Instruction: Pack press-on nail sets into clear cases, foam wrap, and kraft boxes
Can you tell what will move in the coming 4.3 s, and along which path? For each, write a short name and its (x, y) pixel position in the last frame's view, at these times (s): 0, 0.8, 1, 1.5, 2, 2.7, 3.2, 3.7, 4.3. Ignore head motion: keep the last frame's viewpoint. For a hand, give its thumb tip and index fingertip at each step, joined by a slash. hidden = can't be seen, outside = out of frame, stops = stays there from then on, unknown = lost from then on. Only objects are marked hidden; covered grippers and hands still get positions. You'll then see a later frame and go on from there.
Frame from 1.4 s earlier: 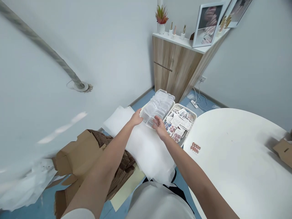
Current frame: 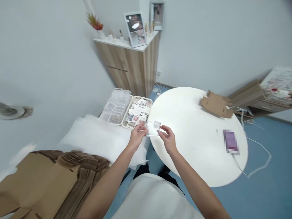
clear hinged plastic case: (153, 128) (211, 160) (210, 160) (215, 159) (215, 159) (223, 166) (219, 162) (211, 158) (203, 153)
left hand: (147, 130)/(145, 124) (210, 163)/(208, 159) (207, 160)/(204, 157) (214, 171)/(208, 148) (217, 171)/(211, 148) (222, 176)/(214, 155) (215, 164)/(209, 159) (209, 161)/(202, 154) (199, 156)/(196, 151)
right hand: (161, 133)/(163, 126) (212, 165)/(211, 160) (214, 164)/(213, 160) (223, 162)/(221, 161) (217, 169)/(216, 160) (230, 164)/(224, 158) (225, 152)/(220, 151) (218, 166)/(215, 157) (210, 159)/(207, 151)

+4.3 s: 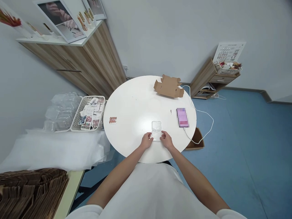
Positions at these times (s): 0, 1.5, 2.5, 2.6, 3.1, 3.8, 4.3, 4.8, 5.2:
card of reddish press-on nails: (113, 120) (113, 120) (113, 121) (114, 121) (140, 132) (157, 135) stops
left hand: (153, 139)/(152, 134) (109, 127)/(108, 120) (111, 125)/(111, 117) (112, 126)/(111, 117) (136, 137)/(138, 127) (154, 141)/(154, 131) (153, 141)/(154, 131) (153, 142)/(153, 130) (152, 141)/(150, 134)
right hand: (162, 138)/(161, 132) (124, 131)/(123, 125) (117, 125)/(117, 118) (117, 125)/(118, 117) (142, 137)/(144, 127) (160, 141)/(160, 131) (159, 141)/(160, 131) (159, 142)/(160, 131) (161, 139)/(163, 133)

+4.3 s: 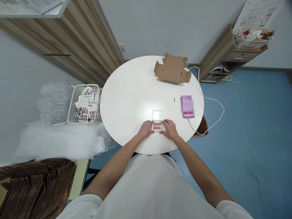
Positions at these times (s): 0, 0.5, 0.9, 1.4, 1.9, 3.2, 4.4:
card of reddish press-on nails: (157, 127) (157, 127) (157, 127) (157, 129) (155, 134) (146, 131) (139, 124)
clear hinged plastic case: (157, 123) (157, 124) (157, 124) (157, 127) (155, 131) (146, 131) (139, 123)
left hand: (154, 132)/(155, 122) (154, 133)/(154, 121) (152, 132)/(151, 125) (152, 132)/(152, 126) (148, 137)/(150, 132) (139, 135)/(142, 130) (136, 131)/(134, 123)
right hand: (160, 132)/(161, 122) (160, 133)/(161, 122) (163, 131)/(164, 123) (162, 133)/(163, 126) (161, 136)/(159, 127) (151, 132)/(153, 123) (144, 131)/(144, 123)

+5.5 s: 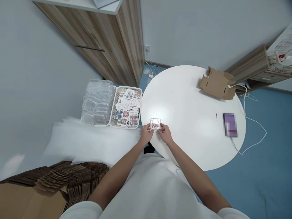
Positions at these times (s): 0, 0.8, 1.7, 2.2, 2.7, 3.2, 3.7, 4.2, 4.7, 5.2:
card of reddish press-on nails: (155, 124) (152, 119) stops
clear hinged plastic case: (155, 123) (152, 119) stops
white foam wrap sheet: (94, 144) (94, 144) (94, 144) (99, 145) (103, 145) (106, 146) (117, 141) (170, 139) (189, 133) (189, 130)
left hand: (152, 130)/(151, 124) (148, 127)/(146, 120) (124, 165)/(119, 157) (123, 163)/(118, 154) (122, 165)/(117, 156) (117, 165)/(112, 158) (117, 156)/(119, 150) (159, 140)/(148, 131) (182, 132)/(176, 121) (189, 145)/(187, 134)
right hand: (159, 131)/(160, 124) (158, 126)/(160, 120) (129, 150)/(124, 140) (122, 141)/(121, 140) (119, 141)/(119, 141) (120, 138)/(121, 137) (130, 142)/(128, 141) (199, 155)/(195, 147) (211, 160)/(206, 153) (203, 150)/(202, 140)

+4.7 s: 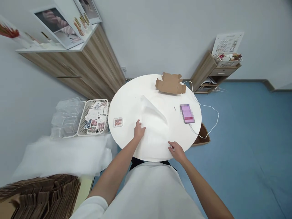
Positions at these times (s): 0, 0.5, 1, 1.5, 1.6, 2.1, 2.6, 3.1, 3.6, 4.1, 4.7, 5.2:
card of reddish press-on nails: (118, 122) (118, 122) (118, 122) (118, 122) (118, 122) (118, 122) (116, 122) (127, 124) (158, 133) (159, 135) (157, 138) (157, 138)
clear hinged plastic case: (118, 122) (118, 122) (118, 122) (118, 122) (118, 122) (118, 122) (116, 122) (127, 123) (158, 133) (159, 135) (157, 137) (157, 137)
left hand: (145, 128)/(139, 120) (151, 138)/(148, 128) (154, 142)/(150, 130) (155, 142)/(152, 129) unknown
right hand: (170, 147)/(167, 142) (164, 140)/(163, 131) unknown

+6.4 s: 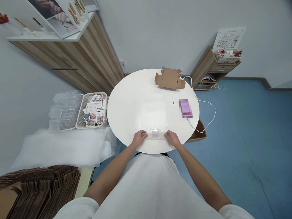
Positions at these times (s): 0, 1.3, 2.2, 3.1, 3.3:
left hand: (147, 135)/(146, 134) (154, 141)/(154, 139) (148, 131)/(147, 129) (151, 129)/(152, 131) (148, 124)/(147, 125)
right hand: (166, 135)/(166, 136) (160, 141)/(160, 139) (164, 127)/(164, 127) (158, 129)/(158, 130) (159, 125)/(159, 126)

